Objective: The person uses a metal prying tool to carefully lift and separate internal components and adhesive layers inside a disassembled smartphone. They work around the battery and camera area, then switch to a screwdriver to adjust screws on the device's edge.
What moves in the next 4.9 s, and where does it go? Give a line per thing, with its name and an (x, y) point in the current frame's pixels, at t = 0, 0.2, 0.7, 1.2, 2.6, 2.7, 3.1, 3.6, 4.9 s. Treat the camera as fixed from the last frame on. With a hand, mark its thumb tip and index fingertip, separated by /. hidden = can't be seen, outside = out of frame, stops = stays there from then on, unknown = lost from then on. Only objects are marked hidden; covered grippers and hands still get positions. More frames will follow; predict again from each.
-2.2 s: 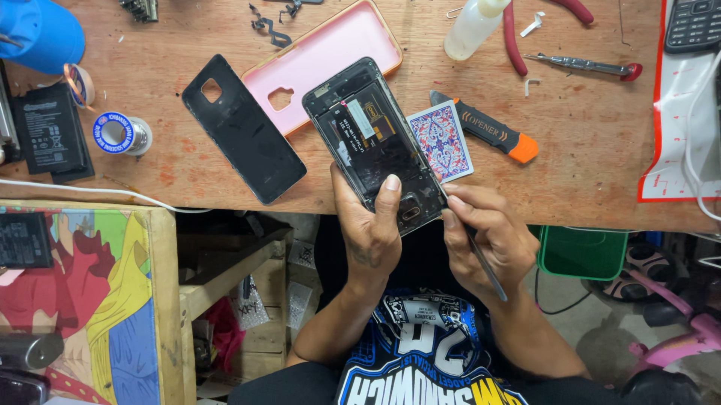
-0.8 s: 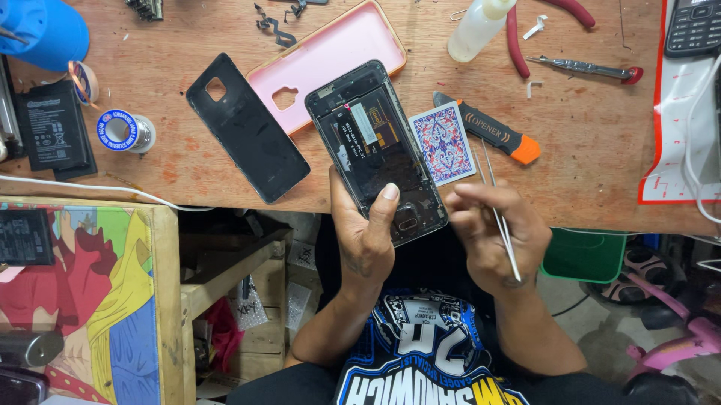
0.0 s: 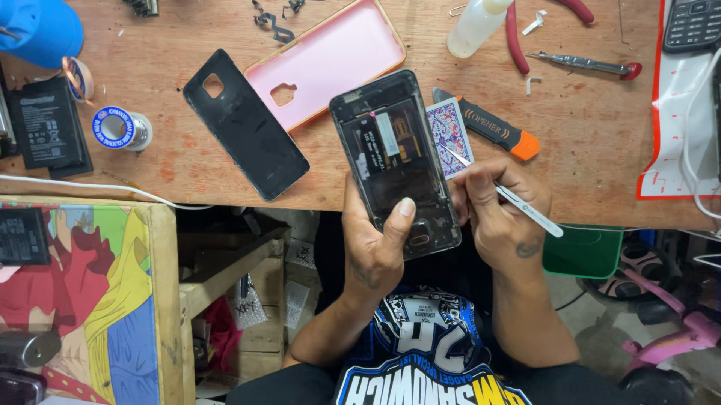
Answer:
black smartphone with exposed internals: (395, 164) (383, 159) (400, 173) (381, 166) (368, 164) (371, 166) (370, 168) (374, 168) (383, 173)
metal tweezers: (505, 192) (495, 205) (497, 201) (489, 228) (462, 240) (461, 237) (463, 242) (462, 247) (461, 207)
left hand: (407, 202)/(397, 161) (394, 199)/(379, 157) (414, 210)/(400, 169) (398, 198)/(384, 165) (388, 196)/(370, 167) (389, 197)/(374, 168) (390, 199)/(373, 172) (394, 198)/(375, 172) (403, 206)/(386, 167)
right hand: (475, 172)/(460, 179) (461, 208)/(458, 183) (468, 178)/(458, 179) (477, 229)/(487, 195) (456, 217)/(450, 209) (454, 216)/(450, 207) (454, 217)/(452, 210) (456, 215)/(452, 209) (457, 189)/(450, 176)

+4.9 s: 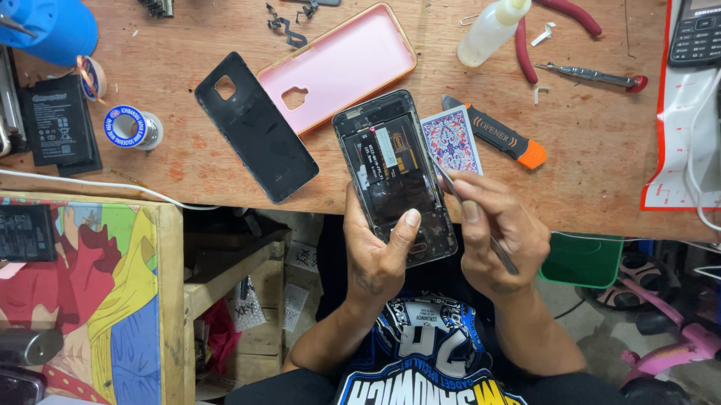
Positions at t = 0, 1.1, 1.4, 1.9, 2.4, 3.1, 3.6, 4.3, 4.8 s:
black smartphone with exposed internals: (395, 179) (414, 198) (415, 198) (418, 205) (417, 218) (413, 223) (410, 213) (384, 227) (353, 198)
metal tweezers: (473, 215) (484, 182) (482, 191) (487, 171) (491, 139) (485, 143) (471, 138) (498, 161) (475, 189)
left hand: (415, 213)/(398, 173) (426, 232)/(414, 182) (428, 232)/(417, 184) (430, 240)/(420, 188) (428, 256)/(419, 218) (424, 257)/(417, 223) (424, 245)/(413, 219) (241, 276)/(351, 195) (362, 189)/(373, 154)
right hand: (470, 197)/(463, 184) (477, 165)/(469, 150) (480, 177)/(472, 164) (483, 178)/(484, 147) (454, 147)/(456, 143) (449, 141)/(448, 143) (445, 142)/(457, 151) (471, 188)/(466, 143) (449, 180)/(445, 178)

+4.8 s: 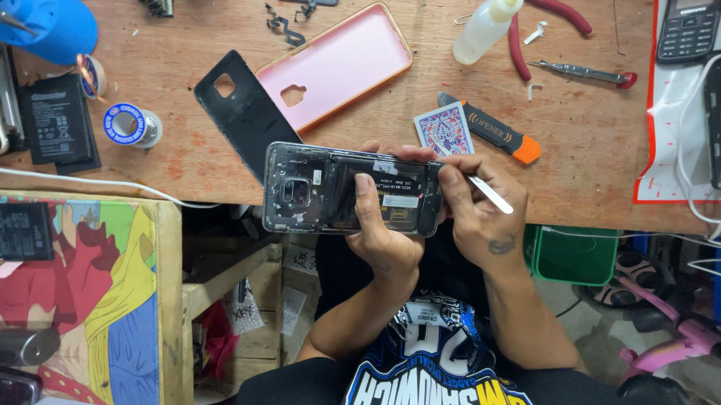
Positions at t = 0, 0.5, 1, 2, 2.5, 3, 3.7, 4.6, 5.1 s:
black smartphone with exposed internals: (353, 189) (352, 178) (358, 168) (399, 109) (394, 107) (389, 112) (405, 127) (408, 132) (414, 138)
metal tweezers: (473, 179) (463, 178) (478, 174) (520, 211) (498, 229) (497, 230) (492, 208) (489, 201) (496, 217)
left hand: (362, 178)/(372, 145) (346, 185)/(366, 137) (349, 177)/(378, 128) (420, 135)/(415, 105) (415, 134)/(411, 101) (417, 140)/(409, 111) (429, 160)/(423, 126) (430, 170)/(417, 135) (432, 176)/(423, 139)
right hand: (447, 170)/(443, 169) (428, 226)/(436, 163) (446, 181)/(447, 159) (532, 227)/(522, 171) (501, 217)/(480, 187) (499, 220)/(479, 191) (489, 199)/(477, 169) (480, 190)/(473, 163) (494, 203)/(483, 179)

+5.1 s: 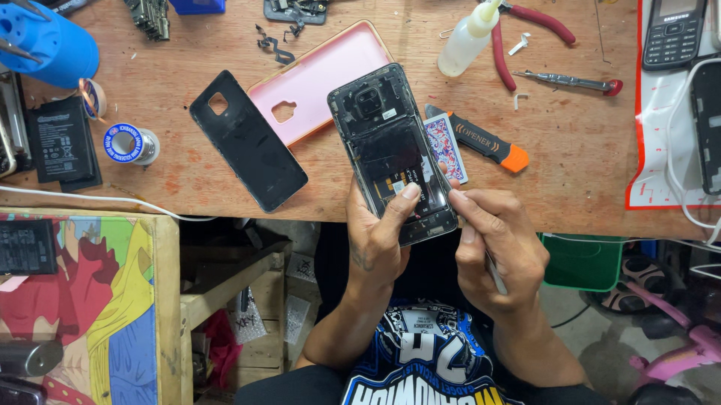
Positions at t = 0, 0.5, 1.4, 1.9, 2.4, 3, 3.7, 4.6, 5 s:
black smartphone with exposed internals: (393, 154) (392, 159) (389, 165) (393, 170) (387, 168) (376, 165) (375, 166) (385, 170) (385, 175)
metal tweezers: (473, 231) (469, 224) (494, 175) (469, 151) (469, 148) (470, 221) (451, 220) (455, 227) (456, 230)
left hand: (411, 190)/(403, 154) (416, 194)/(404, 161) (413, 199)/(409, 168) (419, 209)/(410, 176) (411, 204)/(407, 174) (390, 195)/(392, 161) (395, 194)/(388, 170) (401, 203)/(398, 181) (403, 208)/(398, 181)
right hand: (472, 217)/(459, 193) (463, 215)/(454, 182) (474, 189)/(469, 166) (443, 167)/(447, 167) (459, 176)/(462, 182) (454, 219)/(465, 175) (450, 209)/(440, 190) (456, 219)/(447, 199) (450, 220)/(444, 198)

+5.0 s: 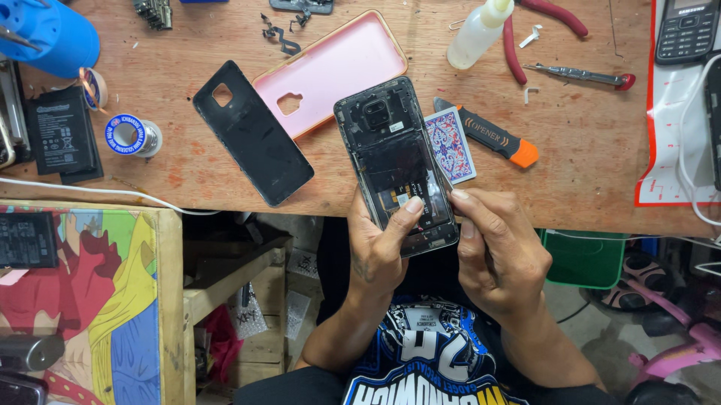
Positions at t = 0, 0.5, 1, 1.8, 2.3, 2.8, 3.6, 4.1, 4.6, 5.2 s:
black smartphone with exposed internals: (397, 168) (394, 166) (396, 167) (400, 170) (396, 170) (397, 171) (396, 171) (400, 174) (414, 187) (409, 185)
metal tweezers: (471, 224) (469, 223) (467, 219) (463, 202) (458, 196) (455, 188) (465, 196) (504, 178) (495, 158) (477, 153)
left hand: (415, 201)/(409, 174) (410, 200)/(409, 177) (413, 201)/(409, 175) (416, 204)/(415, 169) (414, 205)/(415, 176) (414, 206)/(410, 177) (411, 209)/(415, 176) (414, 214)/(423, 174) (429, 228)/(435, 190) (422, 216)/(430, 186)
right hand: (464, 214)/(459, 191) (470, 215)/(460, 192) (462, 211)/(456, 187) (459, 193)/(455, 168) (452, 190)/(451, 165) (445, 190)/(450, 159) (465, 198)/(465, 172) (489, 184)/(490, 157) (459, 145)/(461, 134) (446, 142)/(447, 132)

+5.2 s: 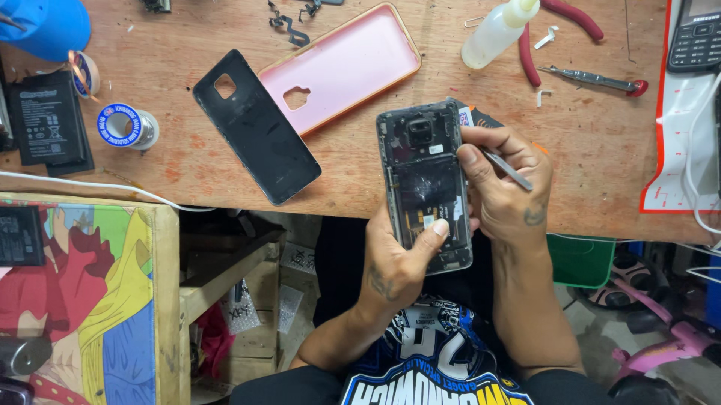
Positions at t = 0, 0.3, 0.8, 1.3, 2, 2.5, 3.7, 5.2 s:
black smartphone with exposed internals: (425, 189) (423, 188) (426, 191) (424, 184) (422, 186) (419, 188) (419, 190) (434, 215)
metal tweezers: (496, 159) (494, 173) (506, 136) (543, 230) (511, 227) (501, 224) (501, 220) (522, 174)
left hand: (440, 221)/(447, 191) (439, 224)/(448, 198) (437, 226)/(449, 196) (428, 225)/(446, 191) (434, 227)/(454, 195) (438, 228)/(445, 196) (437, 230)/(449, 201) (446, 258)/(454, 217)
right hand: (464, 146)/(464, 135) (464, 169)/(462, 138) (490, 137)/(489, 120) (530, 223)/(537, 203) (494, 211)/(514, 218) (487, 203)/(506, 213) (484, 197)/(505, 210) (484, 135)/(479, 169)

